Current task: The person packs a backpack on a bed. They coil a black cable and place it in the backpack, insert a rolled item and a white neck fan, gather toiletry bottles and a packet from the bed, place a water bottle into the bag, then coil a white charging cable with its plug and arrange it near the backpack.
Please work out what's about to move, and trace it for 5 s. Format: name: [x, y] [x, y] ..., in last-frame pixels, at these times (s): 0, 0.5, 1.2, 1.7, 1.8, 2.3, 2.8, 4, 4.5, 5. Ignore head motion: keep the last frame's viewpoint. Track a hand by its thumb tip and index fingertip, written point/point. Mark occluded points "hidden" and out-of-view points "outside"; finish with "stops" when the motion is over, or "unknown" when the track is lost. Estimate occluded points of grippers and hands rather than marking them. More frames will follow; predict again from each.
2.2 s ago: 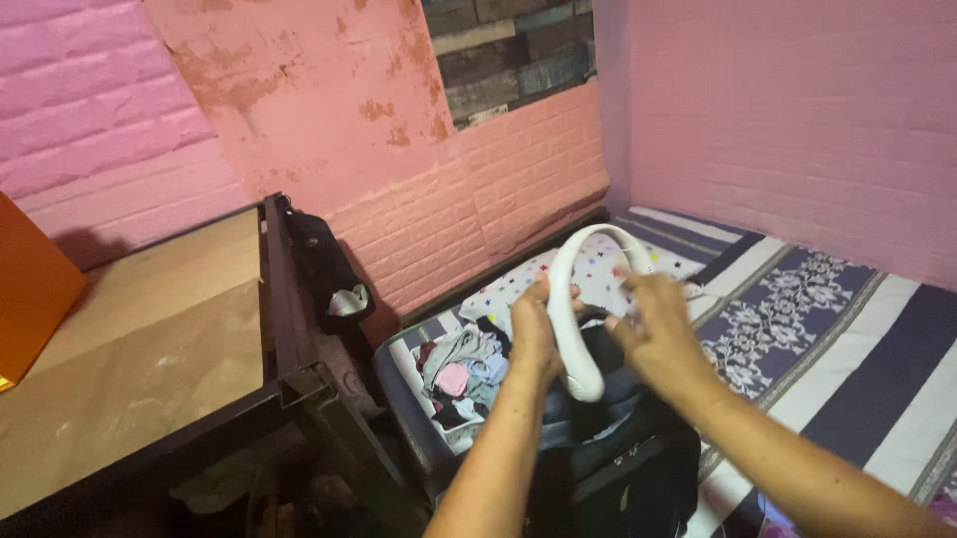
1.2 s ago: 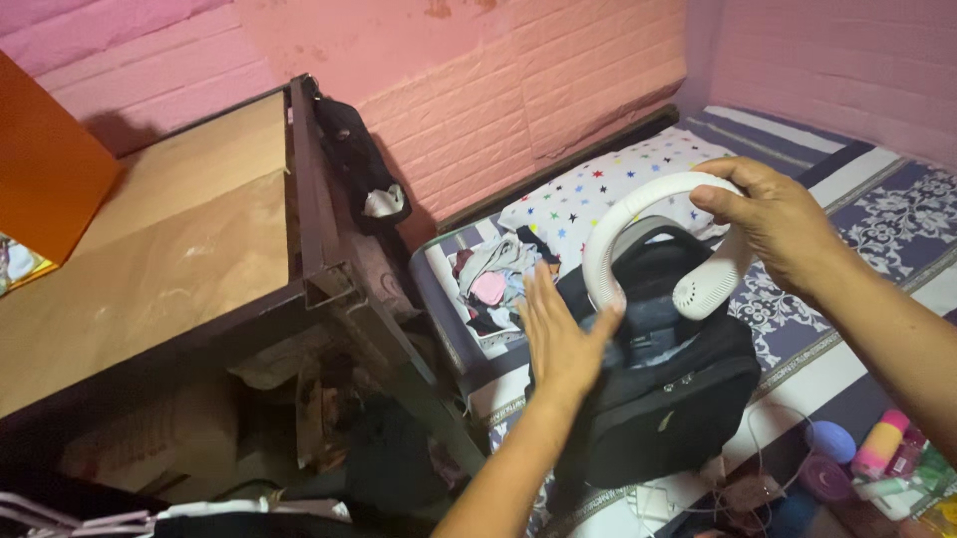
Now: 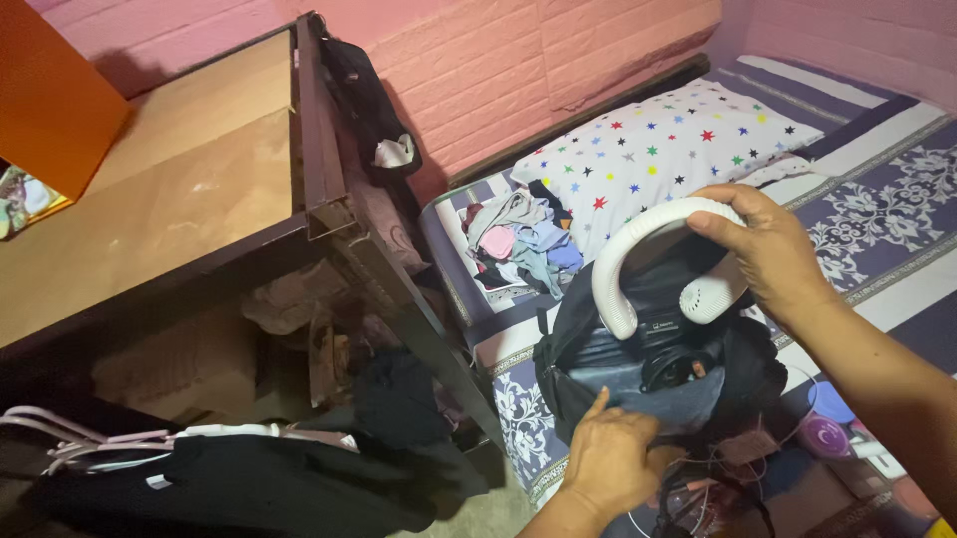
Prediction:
white neck fan: [665, 215] [648, 251] [631, 309] [634, 341] [633, 342] [617, 339] [620, 329] [631, 328] [629, 315] [631, 330]
black backpack with gray handle: [658, 351] [652, 332] [655, 326] [659, 336] [660, 337] [649, 333] [644, 309] [632, 314] [629, 317] [628, 331]
left hand: [678, 460]/[652, 444] [646, 373]/[614, 355] [623, 332]/[613, 305] [617, 358]/[601, 344] [614, 359]/[600, 346] [595, 347]/[588, 342] [591, 334]/[583, 324] [621, 359]/[634, 338] [648, 409]/[636, 341] [626, 378]/[616, 339]
right hand: [692, 221]/[690, 204] [670, 263]/[669, 243] [636, 338]/[648, 289] [684, 461]/[655, 418] [693, 466]/[665, 429] [689, 443]/[668, 427] [666, 387]/[638, 376] [655, 377]/[632, 377] [714, 368]/[679, 341] [701, 352]/[674, 297]

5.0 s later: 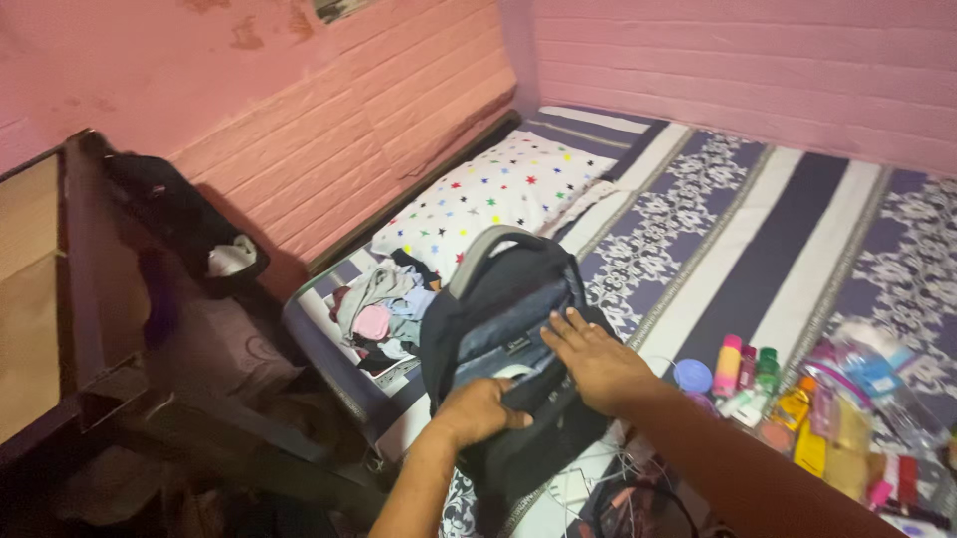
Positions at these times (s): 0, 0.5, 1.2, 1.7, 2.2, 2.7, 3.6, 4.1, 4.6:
black backpack with gray handle: [520, 374] [516, 362] [514, 343] stops
white, pink and blue plastic packet: [860, 356] [860, 356] [860, 356] [860, 356] [860, 356] [860, 356] [885, 338] [875, 350] [889, 355]
left hand: [526, 426]/[510, 387] [550, 411]/[527, 355] [590, 397]/[580, 332] [647, 380]/[648, 334] [781, 362]/[791, 312] [865, 364]/[882, 305] [838, 343]/[852, 309] [826, 342]/[848, 315] [816, 343]/[839, 319]
right hand: [584, 377]/[547, 332] [592, 420]/[569, 343] [615, 431]/[590, 359] [681, 414]/[658, 345] [851, 423]/[808, 330] [902, 377]/[885, 312] [840, 369]/[858, 320] [839, 384]/[868, 354] [862, 375]/[888, 362]

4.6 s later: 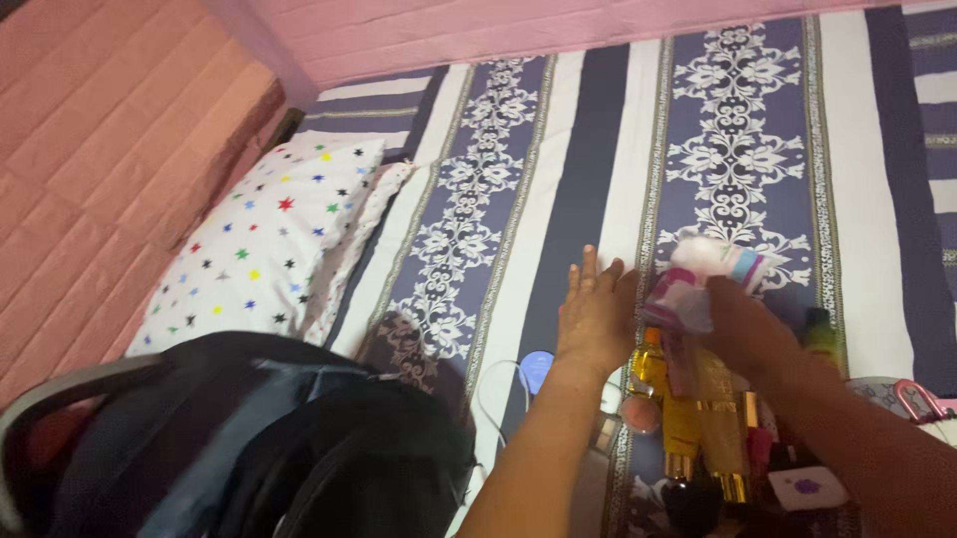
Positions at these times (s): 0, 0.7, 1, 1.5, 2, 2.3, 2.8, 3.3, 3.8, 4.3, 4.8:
clear water bottle with blue label: hidden [618, 339] [552, 367] [501, 406] [490, 403] [484, 394] [452, 422] [362, 418] [335, 396] [314, 490] [293, 384]
left hand: [621, 311]/[637, 271] [608, 374]/[559, 278] [601, 404]/[516, 299] [587, 435]/[488, 349] [587, 383]/[485, 326] [577, 369]/[497, 332] [549, 408]/[512, 326] [483, 382]/[437, 310] [459, 354]/[410, 314] [457, 449]/[452, 359] [425, 333]/[369, 312]
right hand: [684, 317]/[706, 289] [600, 332]/[630, 266] [531, 347]/[571, 263] [482, 388]/[532, 278] [443, 374]/[497, 251] [404, 332]/[470, 242] [374, 337]/[401, 320] [315, 342]/[340, 323] [263, 334]/[317, 278] [224, 404]/[297, 337] [219, 285]/[277, 253]

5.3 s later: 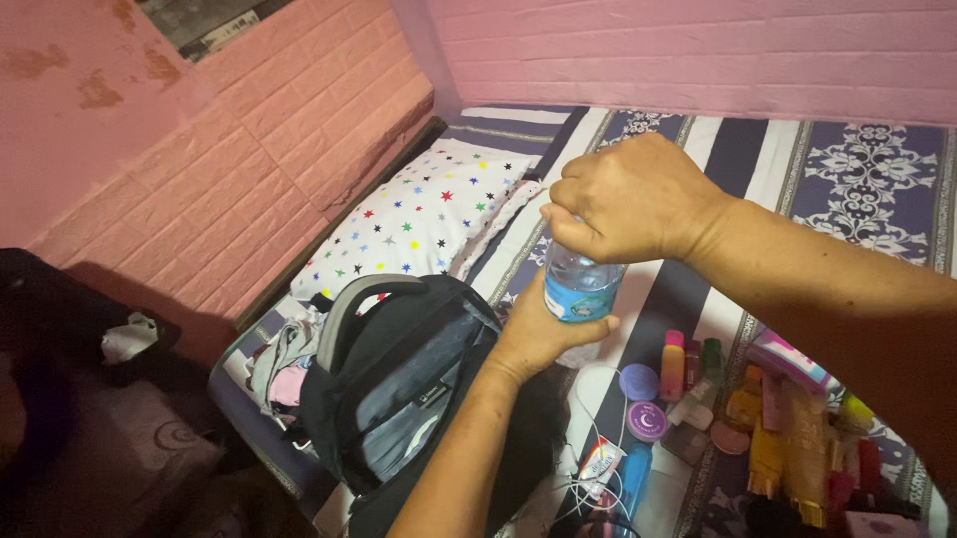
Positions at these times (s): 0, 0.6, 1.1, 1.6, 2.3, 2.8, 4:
black backpack with gray handle: [419, 411] [419, 411] [419, 411] [405, 405] [400, 405] [409, 391] [412, 401]
clear water bottle with blue label: [580, 291] [572, 265] [583, 271] [582, 293] [583, 314] [580, 312] [546, 299]
left hand: [612, 327]/[585, 274] [609, 288]/[570, 253] [563, 369]/[546, 300] [535, 410]/[513, 377] [531, 393]/[507, 363] [520, 387]/[497, 357] [568, 381]/[531, 366]
right hand: [550, 214]/[578, 215] [540, 233]/[578, 194] [565, 290]/[584, 227] [563, 310]/[582, 252] [564, 334]/[583, 280] [561, 329]/[585, 279] [533, 308]/[568, 263]

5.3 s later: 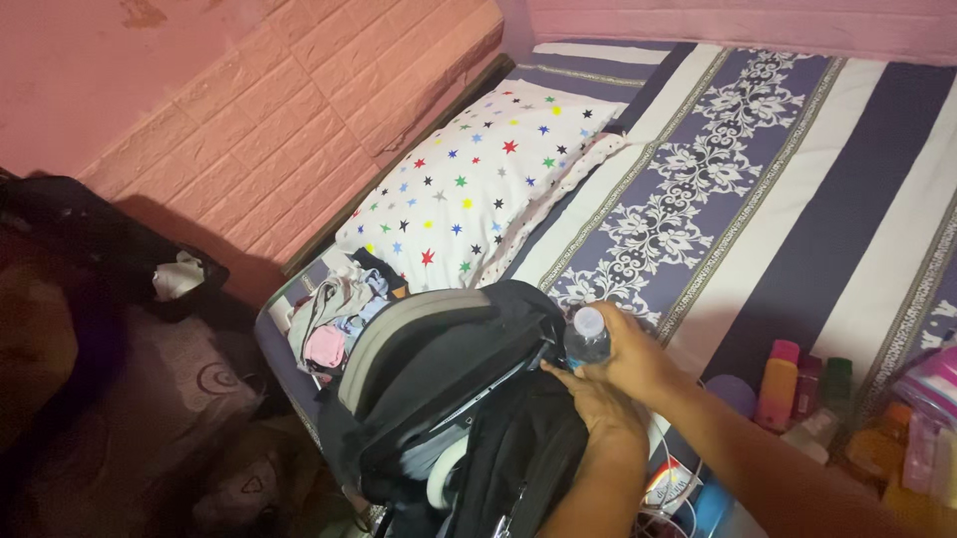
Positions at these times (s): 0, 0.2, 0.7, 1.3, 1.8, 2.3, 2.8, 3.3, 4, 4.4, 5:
black backpack with gray handle: [464, 411] [461, 410] [466, 409] [467, 405] [472, 408] [478, 401] [477, 398] [473, 395] [474, 399] [466, 407] [489, 418]
left hand: [634, 396]/[607, 363] [639, 399]/[609, 367] [634, 394]/[598, 360] [597, 370]/[573, 361] [566, 354]/[568, 324] [583, 351]/[575, 342] [584, 364]/[586, 340] [588, 354]/[584, 346] [584, 377]/[597, 340] [574, 367]/[587, 337] [589, 413]/[589, 359]
right hand: [580, 368]/[586, 309] [580, 369]/[586, 304] [584, 351]/[564, 324] [613, 363]/[571, 324] [629, 354]/[603, 315] [611, 357]/[609, 345] [619, 349]/[623, 351] [619, 351]/[619, 359] [622, 356]/[620, 361] [608, 348]/[598, 342] [597, 408]/[596, 341]

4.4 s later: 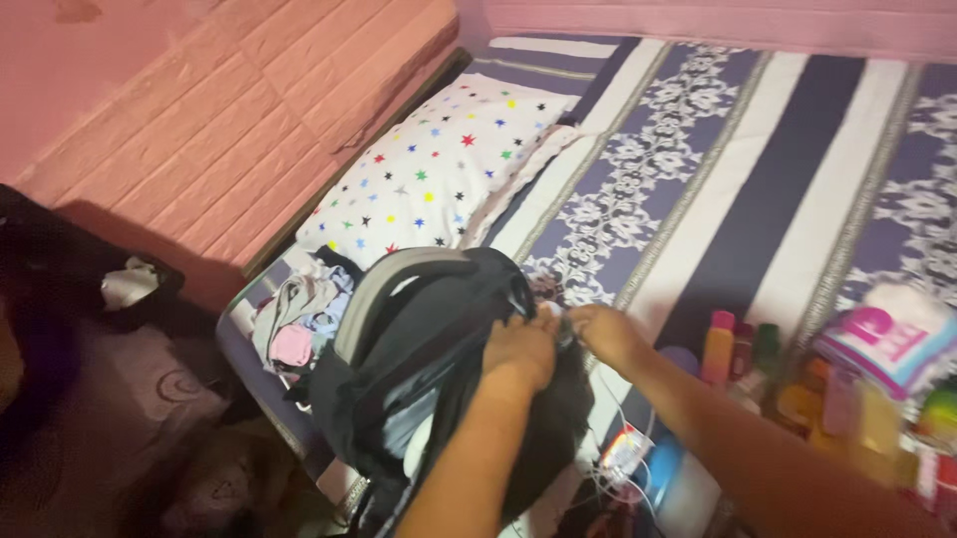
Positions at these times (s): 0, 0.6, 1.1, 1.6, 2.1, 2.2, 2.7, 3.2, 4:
black backpack with gray handle: [446, 386] [468, 389] [471, 428] [471, 428] [471, 428] [471, 428] [471, 428] [456, 418] [439, 403]
left hand: [545, 340]/[556, 313] [560, 380]/[559, 331] [519, 473]/[518, 378] [485, 529]/[496, 444] outside/[392, 436] outside/[384, 440] [431, 386]/[330, 323] [385, 373]/[362, 338] [351, 363]/[336, 325]
right hand: [578, 325]/[568, 321] [567, 377]/[565, 315] [559, 440]/[541, 351] [622, 481]/[594, 390] [637, 524]/[616, 412] [616, 520]/[597, 397] [504, 472]/[439, 374] [503, 438]/[471, 397] [477, 399]/[452, 379]

